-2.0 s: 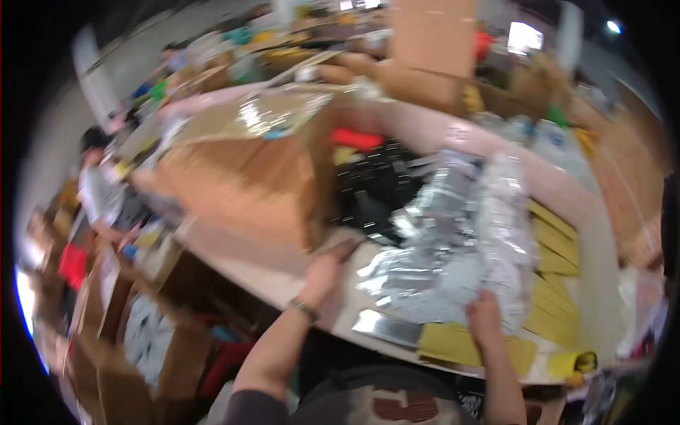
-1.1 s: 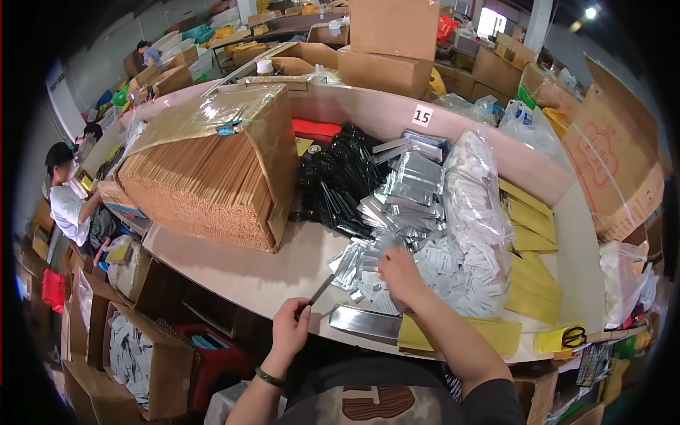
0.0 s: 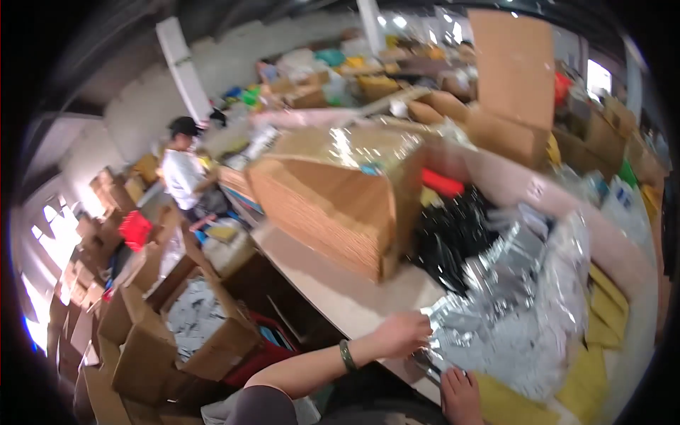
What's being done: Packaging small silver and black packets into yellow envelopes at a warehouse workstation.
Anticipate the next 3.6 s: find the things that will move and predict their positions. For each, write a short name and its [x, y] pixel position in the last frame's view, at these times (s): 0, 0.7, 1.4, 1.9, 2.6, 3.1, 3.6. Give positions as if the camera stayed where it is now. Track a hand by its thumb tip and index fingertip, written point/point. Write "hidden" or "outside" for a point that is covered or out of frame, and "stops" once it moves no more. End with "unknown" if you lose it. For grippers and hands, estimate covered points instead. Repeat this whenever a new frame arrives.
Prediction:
steel packing scoop: [427, 363] [427, 363] [427, 363] [416, 370] [453, 370] [424, 378] [422, 372]
yellow envelope: [510, 406] [510, 406] [489, 397] [495, 391] [581, 384] stops
yellow envelope: hidden hidden hidden hidden [510, 408] [504, 402] [496, 405]
black plastic spoon: [415, 355] [428, 367] [428, 367] hidden hidden hidden hidden
left hand: [420, 335]/[424, 332] [326, 222]/[329, 210] [415, 355]/[410, 340] [419, 385]/[437, 362] [421, 391]/[427, 372] [406, 386]/[434, 362] [394, 337]/[402, 322]
right hand: [444, 393]/[441, 376] [452, 400]/[449, 384] [435, 399]/[444, 377] [437, 395]/[439, 379] [466, 387]/[477, 395] [447, 386]/[451, 386] [532, 370]/[538, 367]

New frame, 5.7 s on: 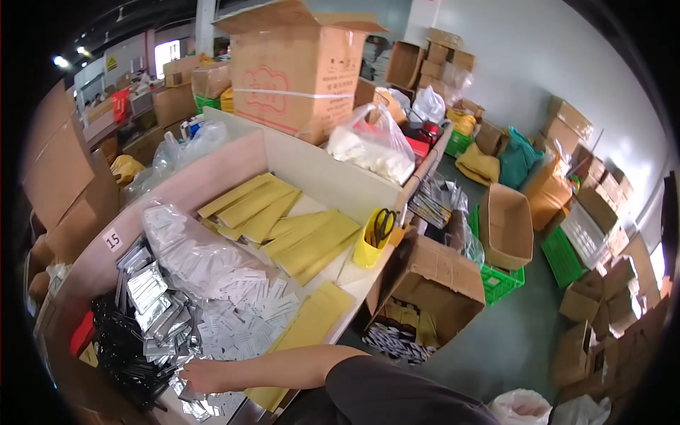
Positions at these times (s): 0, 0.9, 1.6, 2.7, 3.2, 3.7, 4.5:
steel packing scoop: [250, 414] [250, 414] [250, 414] [250, 414] [250, 414] [239, 383] [246, 383]
yellow envelope: [303, 335] [303, 335] hidden [303, 353] [300, 349] [309, 241] [318, 247]
silver and white packets: [181, 382] [249, 409] [249, 409] [249, 409] hidden hidden hidden
left hand: outside outside/[232, 423] [106, 424]/[105, 424] [242, 410]/[228, 412] [277, 400]/[252, 390] [253, 422]/[232, 416] [261, 421]/[233, 408]
right hand: [196, 389]/[188, 383] [281, 408]/[259, 409] [295, 397]/[266, 396] [292, 399]/[274, 389] [286, 400]/[268, 394] [274, 314]/[270, 303] [272, 382]/[281, 376]

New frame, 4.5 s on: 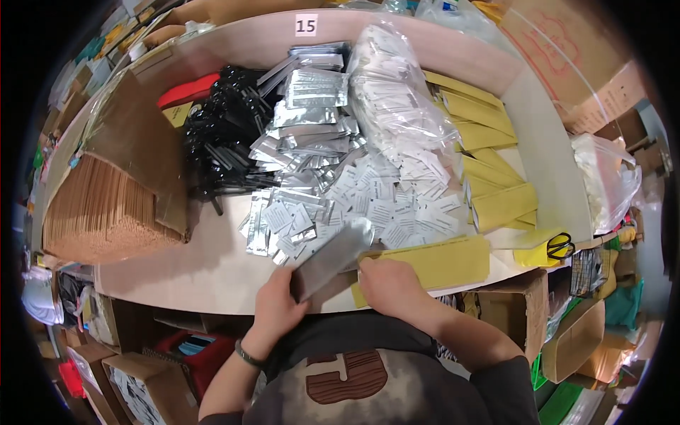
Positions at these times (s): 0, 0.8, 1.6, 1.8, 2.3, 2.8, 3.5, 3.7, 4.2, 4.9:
steel packing scoop: [334, 258] [294, 286] stops
yellow envelope: [427, 267] [406, 263] [406, 263] [406, 263] [406, 263] [406, 263] [406, 263] [406, 263] [406, 263] [401, 269]
black plastic spoon: [215, 203] [215, 203] [223, 221] [225, 226] [232, 240] [230, 268] [296, 291] stops
silver and white packets: hidden hidden hidden hidden hidden [296, 194] [300, 279] stops
left hand: [307, 299]/[294, 268] [252, 245]/[250, 229] [226, 209]/[224, 198] [244, 192]/[243, 191] [244, 233]/[242, 229] [239, 281]/[236, 270] [233, 276]/[240, 262] [102, 216]/[101, 213] [76, 221]/[75, 215] [284, 283]/[263, 276]
right hand: [358, 277]/[370, 278] [425, 211]/[423, 209] [353, 181]/[352, 174] [315, 205]/[319, 203] [318, 204]/[319, 200] [306, 192]/[303, 184] [339, 300]/[320, 288] [331, 306]/[316, 294] [336, 297]/[322, 284] [335, 303]/[321, 284]

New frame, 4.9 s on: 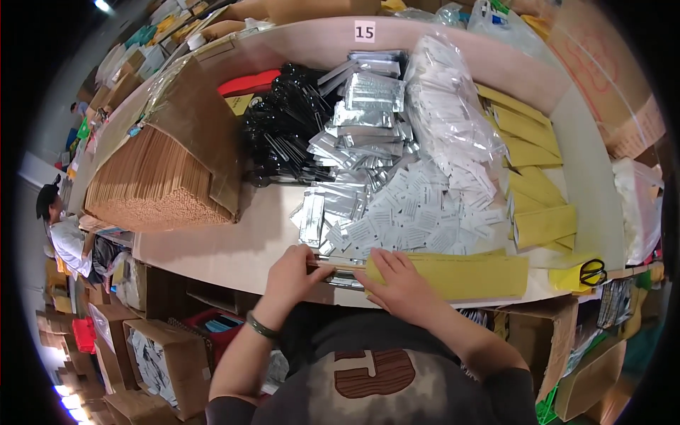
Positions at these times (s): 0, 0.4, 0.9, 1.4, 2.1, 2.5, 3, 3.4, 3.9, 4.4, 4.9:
steel packing scoop: [342, 276] [342, 276] [356, 245] [405, 271] [367, 278] [360, 283] [337, 278] stops
yellow envelope: [441, 276] [441, 278] [544, 220] [545, 230] stops
yellow envelope: hidden hidden [459, 276] [459, 276] [459, 269] [455, 267] [436, 275] stops
black plastic spoon: hidden hidden hidden hidden hidden hidden hidden hidden [284, 197] [292, 242] [315, 293]
silver and white packets: hidden hidden hidden hidden hidden hidden hidden hidden [295, 217] [315, 273] [327, 286]
left hand: [326, 273]/[307, 264] [379, 279]/[367, 255] [333, 283]/[318, 264] [375, 310]/[374, 291] [338, 306]/[334, 276] [350, 301]/[355, 264] [315, 248]/[307, 230] [274, 239]/[274, 225] [290, 195]/[289, 191] [302, 257]/[303, 253] [231, 214]/[233, 207]
right hand: [373, 299]/[362, 278] [384, 294]/[383, 271] [465, 222]/[472, 218] [404, 283]/[414, 285] [400, 279]/[414, 284] [380, 284]/[387, 282] [484, 222]/[483, 217] [438, 221]/[436, 213] [321, 223]/[319, 221] [354, 277]/[343, 261] [368, 292]/[352, 276]

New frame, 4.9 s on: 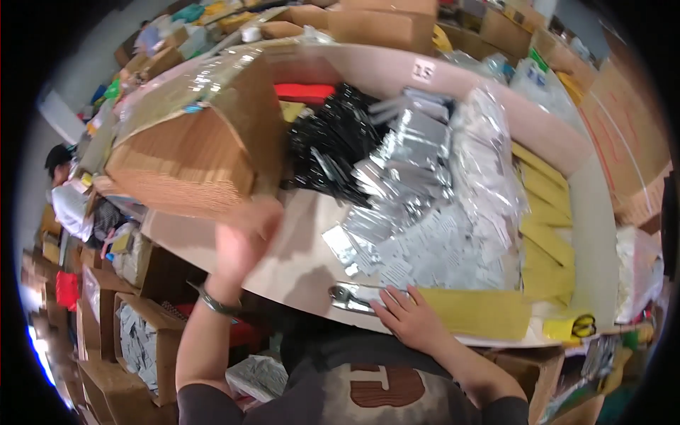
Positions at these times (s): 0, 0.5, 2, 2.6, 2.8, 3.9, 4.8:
steel packing scoop: [356, 299] [356, 299] [378, 302] [438, 327] [462, 338] [374, 310] [364, 306]
yellow envelope: [467, 312] hidden [485, 303] [551, 292] stops
left hand: [279, 221]/[283, 215] [219, 161]/[219, 160] [358, 308]/[357, 289] [405, 353]/[411, 328] [423, 355]/[434, 331] [365, 313]/[368, 281] [326, 218]/[332, 211]
right hand: [387, 321]/[377, 304] [422, 335]/[415, 315] [412, 315]/[416, 312] [420, 332]/[422, 314] [429, 334]/[432, 314] [492, 292]/[502, 286] [376, 246]/[379, 240]

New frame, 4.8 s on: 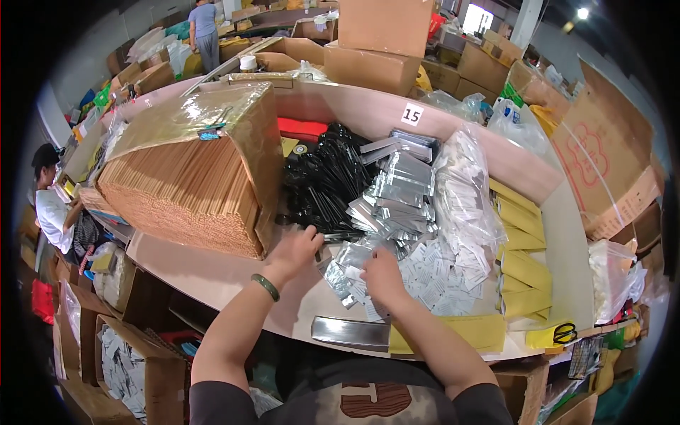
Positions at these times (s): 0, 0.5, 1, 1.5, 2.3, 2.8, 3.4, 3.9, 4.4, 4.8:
steel packing scoop: [351, 334] [351, 334] [351, 334] [351, 334] [351, 334] [351, 334] [366, 314] [423, 339] [378, 307] [365, 339]
yellow envelope: [448, 334] [448, 334] [448, 334] [448, 334] [448, 334] [446, 332] [481, 302] [528, 270] stops
yellow envelope: hidden hidden hidden hidden hidden hidden hidden [478, 333] [464, 334] [456, 333]
black plastic spoon: hidden [318, 255] [338, 304] [354, 335] [354, 335] [354, 335] hidden hidden hidden hidden
wooden chopsticks: hidden hidden hidden hidden [338, 332] [355, 313] hidden hidden hidden hidden
silver and white packets: [368, 255] [379, 224] [356, 329] [356, 329] [356, 329] [356, 329] hidden hidden hidden hidden
left hand: [309, 249]/[315, 243] [312, 251]/[315, 244] [326, 311]/[337, 298] [230, 188]/[226, 176] [297, 331]/[297, 332] [347, 312]/[327, 298] [339, 325]/[338, 307] [391, 370]/[412, 344] [360, 336]/[355, 318] [342, 353]/[354, 322]
right hand: [359, 275]/[362, 270] [384, 238]/[385, 239] [377, 327]/[377, 315] [378, 355]/[368, 339] [392, 356]/[381, 342] [384, 346]/[389, 327] [414, 324]/[412, 320] [430, 353]/[436, 327] [407, 333]/[422, 340] [389, 333]/[395, 336]

